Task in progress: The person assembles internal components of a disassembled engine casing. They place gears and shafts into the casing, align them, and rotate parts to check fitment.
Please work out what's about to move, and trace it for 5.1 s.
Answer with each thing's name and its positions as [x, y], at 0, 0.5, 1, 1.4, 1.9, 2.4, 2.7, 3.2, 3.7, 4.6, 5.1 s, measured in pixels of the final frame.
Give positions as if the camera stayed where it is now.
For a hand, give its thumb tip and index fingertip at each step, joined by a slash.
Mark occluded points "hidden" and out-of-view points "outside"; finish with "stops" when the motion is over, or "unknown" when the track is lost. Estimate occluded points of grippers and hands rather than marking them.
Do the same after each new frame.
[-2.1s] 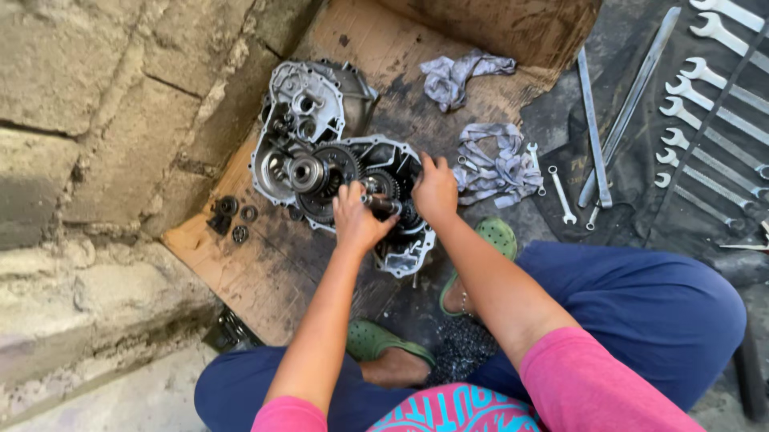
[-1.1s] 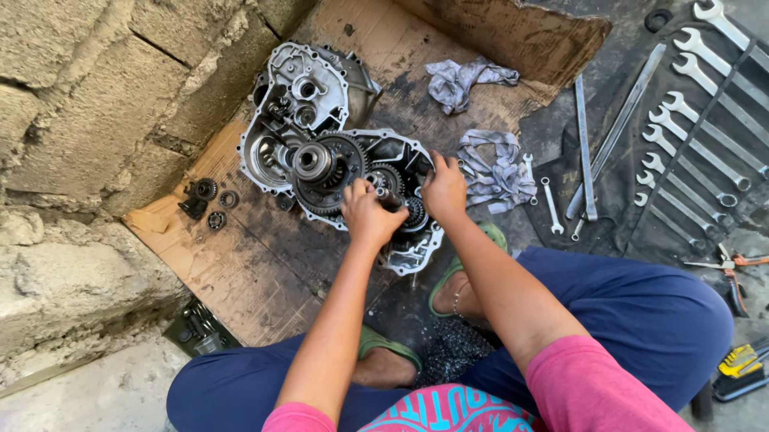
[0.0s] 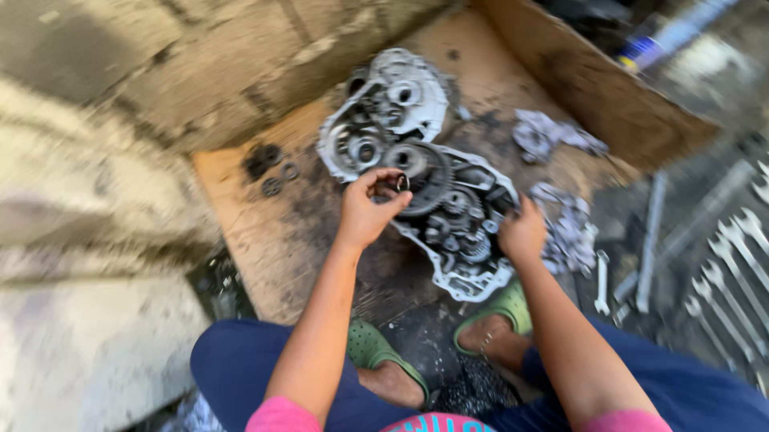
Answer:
engine casing half with gears: [454, 216] [467, 231] [491, 254] [492, 258] [489, 255] [486, 253] [484, 252] [446, 234] [444, 208] [446, 217] [446, 217]
small metal bearing ring: [400, 184] [266, 212] [276, 204] [279, 207] [279, 208] [278, 206] [276, 205] [276, 201] stops
long steel gear shaft: [463, 244] [463, 244] [463, 244] [463, 244] [463, 244] [463, 244] [463, 244] [463, 244] [463, 244] [474, 220] [473, 227]
left hand: [406, 199]/[397, 177] [275, 210]/[263, 206] [283, 206]/[272, 199] [283, 210]/[276, 204] [284, 213]/[275, 205] [282, 210]/[274, 202] [282, 206]/[267, 198] [309, 166]/[301, 158] [411, 182]/[408, 159] [353, 208]/[349, 189] [355, 187]/[350, 176]
right hand: [509, 209]/[519, 191] [523, 230]/[530, 210] [544, 246]/[556, 233] [545, 247]/[556, 236] [543, 247]/[553, 234] [542, 245]/[553, 231] [541, 244]/[553, 233] [513, 234]/[516, 220] [515, 198]/[522, 177] [453, 192]/[451, 203] [451, 207]/[465, 220]

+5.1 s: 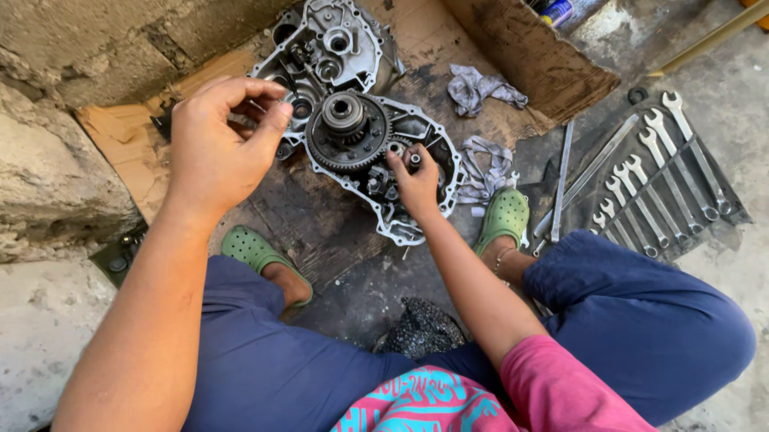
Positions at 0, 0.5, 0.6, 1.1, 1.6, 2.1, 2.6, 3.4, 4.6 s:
left hand: [287, 110]/[279, 97] [293, 122]/[288, 107] [294, 122]/[289, 108] [281, 136]/[277, 121] [284, 158]/[281, 146] [283, 170]/[280, 160] [376, 207]/[372, 204] [386, 213]/[376, 220] [387, 212]/[376, 217]
right hand: [390, 148]/[405, 162] [385, 144]/[402, 164] [394, 137]/[405, 153] [390, 149]/[399, 157] [412, 196]/[421, 198] [408, 199]/[416, 199] [403, 198]/[412, 202] [396, 205]/[408, 202] [398, 204]/[411, 205]

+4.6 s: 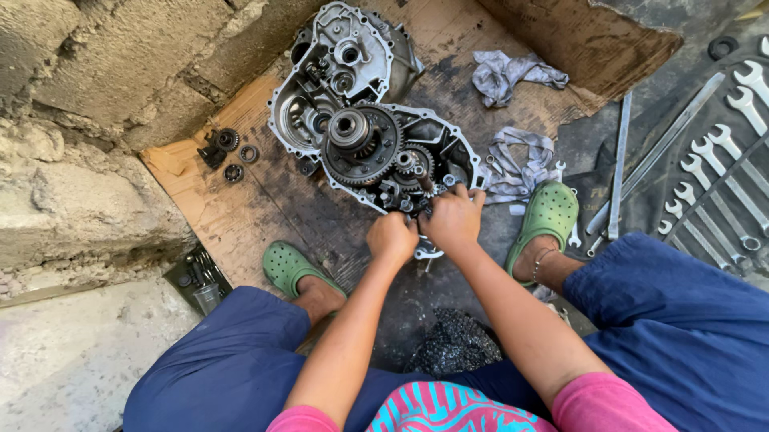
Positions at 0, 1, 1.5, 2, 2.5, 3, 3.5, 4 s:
left hand: [415, 221]/[405, 226] [415, 223]/[405, 230] [417, 221]/[405, 223] [411, 220]/[404, 225] [412, 222]/[405, 225] [415, 225]/[407, 226] [417, 232]/[405, 235] [348, 193]/[349, 192]
right hand: [423, 213]/[437, 213] [424, 215]/[438, 215] [428, 214]/[440, 214] [436, 206]/[442, 211] [427, 212]/[435, 212] [469, 170]/[470, 166] [469, 176]/[491, 156] [475, 186]/[490, 177]

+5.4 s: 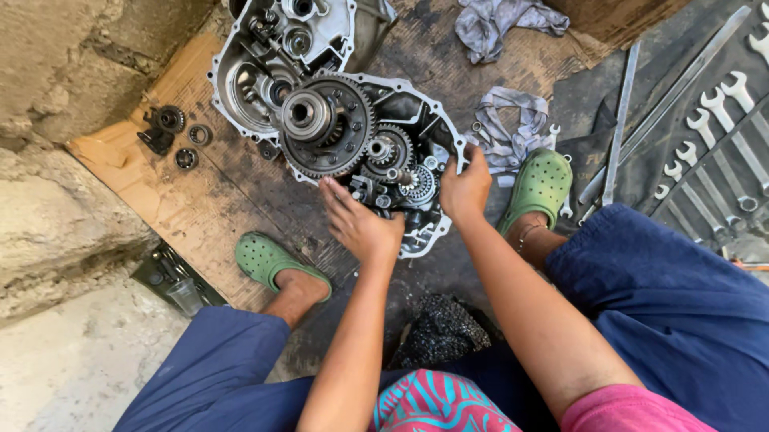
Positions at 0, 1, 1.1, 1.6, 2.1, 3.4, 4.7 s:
engine casing half with gears: [375, 156] [375, 157] [376, 157] [378, 158] [378, 154] [394, 165] [392, 175]
left hand: [398, 209]/[322, 176] [386, 213]/[301, 180] [383, 210]/[306, 181] [385, 202]/[307, 178] [389, 198]/[318, 173] [326, 104]/[298, 107] [294, 158]/[311, 156]
right hand: [453, 157]/[464, 147] [455, 157]/[468, 147] [455, 160]/[468, 150] [455, 158]/[470, 148] [461, 153]/[478, 139] [478, 156]/[488, 145] [489, 150]/[490, 162]

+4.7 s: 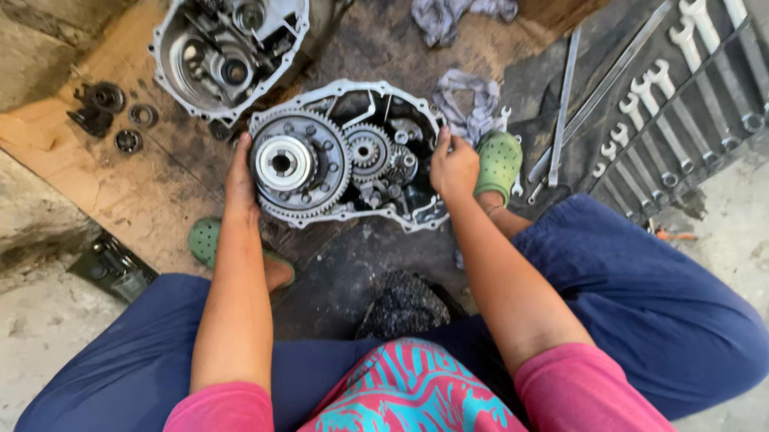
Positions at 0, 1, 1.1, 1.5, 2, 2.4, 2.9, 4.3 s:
left hand: [245, 135]/[264, 135] [245, 145]/[259, 145] [242, 143]/[258, 143] [232, 135]/[269, 137] [225, 144]/[250, 148] [234, 150]/[262, 149] [238, 147]/[264, 147] [238, 143]/[264, 142]
right hand: [443, 129]/[445, 142] [445, 133]/[444, 146] [444, 132]/[443, 146] [445, 136]/[453, 137] [411, 208]/[407, 212] [416, 211]/[404, 216] [399, 214]/[410, 211] [400, 209]/[411, 209]

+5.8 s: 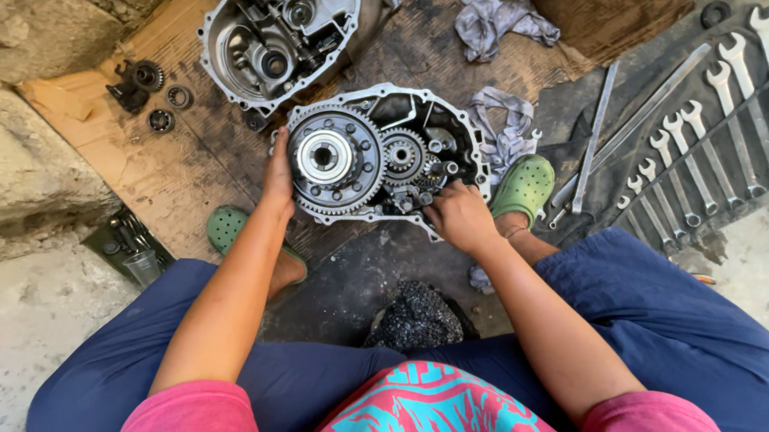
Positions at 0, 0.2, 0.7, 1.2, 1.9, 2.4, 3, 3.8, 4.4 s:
engine casing half with gears: [384, 156] [386, 156] [386, 160] [390, 169] [390, 165] [377, 161] [369, 166] [377, 153] [381, 158]
left hand: [282, 129]/[299, 138] [280, 128]/[296, 135] [288, 134]/[281, 157] [294, 142]/[288, 166] [298, 141]/[297, 151] [263, 137]/[284, 148] [253, 141]/[271, 156] [270, 125]/[290, 138] [275, 132]/[287, 143]
right hand: [425, 212]/[437, 214] [428, 212]/[438, 212] [436, 213]/[444, 209] [494, 141]/[494, 151] [494, 134]/[496, 147] [471, 135]/[472, 143] [465, 144]/[464, 152] [473, 132]/[472, 141] [477, 135]/[478, 141]

